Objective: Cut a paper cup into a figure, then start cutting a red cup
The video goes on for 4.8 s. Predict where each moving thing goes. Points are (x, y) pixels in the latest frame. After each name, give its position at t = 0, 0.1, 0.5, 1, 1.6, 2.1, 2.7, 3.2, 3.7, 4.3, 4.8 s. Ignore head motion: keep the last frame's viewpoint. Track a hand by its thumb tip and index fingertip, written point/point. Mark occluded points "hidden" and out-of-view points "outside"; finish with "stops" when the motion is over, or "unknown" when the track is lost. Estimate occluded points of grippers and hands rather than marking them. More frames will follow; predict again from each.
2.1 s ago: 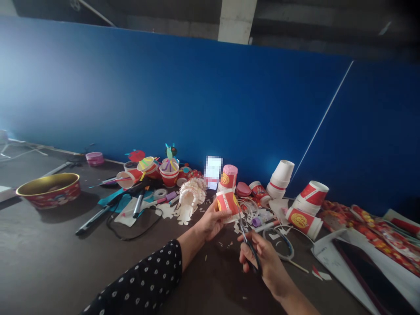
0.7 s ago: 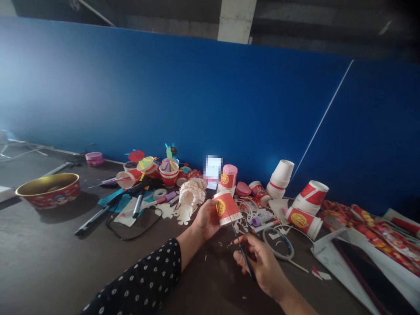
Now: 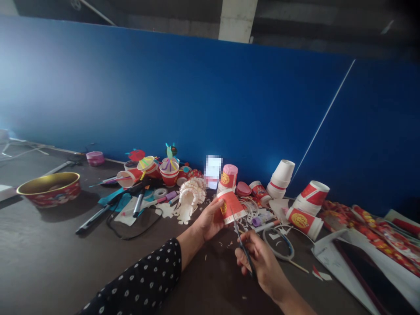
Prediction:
red and white paper cup with yellow emblem: (231, 207) (231, 207) (232, 208) (232, 207) (233, 207) (234, 208) (234, 209) (234, 209) (234, 208) (234, 208) (238, 212)
left hand: (225, 199)/(233, 197) (226, 199)/(233, 197) (226, 201)/(231, 194) (228, 201)/(231, 193) (229, 203)/(231, 194) (230, 203)/(231, 195) (231, 203)/(231, 197) (231, 203)/(231, 195) (230, 205)/(231, 196) (230, 205)/(231, 196) (235, 208)/(235, 199)

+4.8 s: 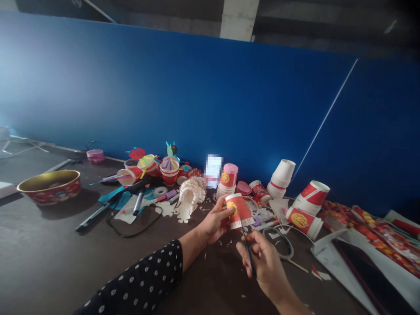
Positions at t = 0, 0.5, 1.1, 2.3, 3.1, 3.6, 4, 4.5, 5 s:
red and white paper cup with yellow emblem: (238, 211) (239, 212) (240, 215) (231, 206) (223, 205) (225, 208) stops
left hand: (235, 208)/(235, 198) (236, 209)/(237, 199) (239, 212)/(239, 201) (229, 202)/(228, 194) (220, 199)/(227, 194) (224, 201)/(229, 197) (226, 202)/(230, 197) stops

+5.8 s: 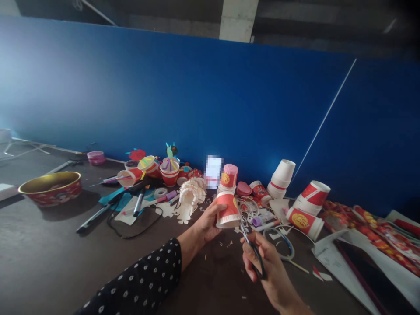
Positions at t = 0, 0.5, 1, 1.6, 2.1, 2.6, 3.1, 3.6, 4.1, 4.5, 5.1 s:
red and white paper cup with yellow emblem: (228, 210) (228, 209) (228, 210) (229, 210) (228, 209) (231, 211) (232, 212) (231, 212) (231, 212) (231, 212) (238, 217)
left hand: (227, 205)/(231, 199) (228, 205)/(230, 197) (228, 206)/(230, 195) (229, 207)/(231, 196) (228, 206)/(231, 197) (232, 207)/(234, 198) (231, 209)/(234, 197) (231, 209)/(235, 198) (231, 209)/(235, 200) (231, 209)/(235, 199) (236, 215)/(241, 202)

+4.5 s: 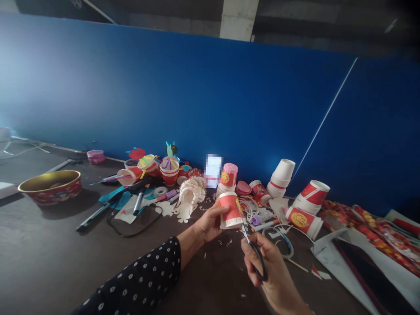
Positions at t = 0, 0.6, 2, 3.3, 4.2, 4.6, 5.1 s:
red and white paper cup with yellow emblem: (231, 211) (238, 216) (237, 216) (238, 217) (227, 207) (236, 211) (230, 201)
left hand: (230, 208)/(234, 198) (236, 214)/(241, 201) (233, 205)/(238, 200) (234, 206)/(239, 200) (220, 196)/(223, 192) (226, 205)/(231, 199) (222, 200)/(222, 192)
right hand: (242, 240)/(245, 249) (244, 239)/(245, 245) (240, 240)/(244, 249) (240, 240)/(242, 249) (235, 247)/(241, 247) (243, 239)/(246, 243) (247, 236)/(252, 239)

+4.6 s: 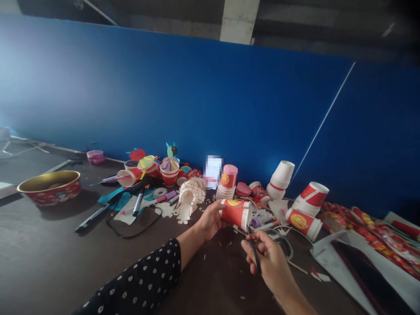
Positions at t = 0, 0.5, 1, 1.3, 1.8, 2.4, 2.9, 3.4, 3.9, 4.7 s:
red and white paper cup with yellow emblem: (236, 213) (230, 202) (231, 203) (233, 206) (237, 210) (239, 211) (239, 212) (237, 210) stops
black-handled scissors: (251, 243) (255, 240) (252, 240) (254, 239) (255, 238) (257, 237) (258, 236) (256, 234) stops
left hand: (226, 206)/(230, 200) (222, 201)/(222, 194) (226, 200)/(225, 197) (229, 204)/(228, 199) (235, 212)/(231, 203) (236, 212)/(231, 204) (237, 212)/(232, 204) (239, 215)/(233, 203) (241, 218)/(231, 205) (240, 220)/(231, 206)
right hand: (242, 240)/(246, 244) (247, 238)/(252, 241) (244, 241)/(249, 241) (246, 240)/(252, 241) (250, 238)/(256, 238) stops

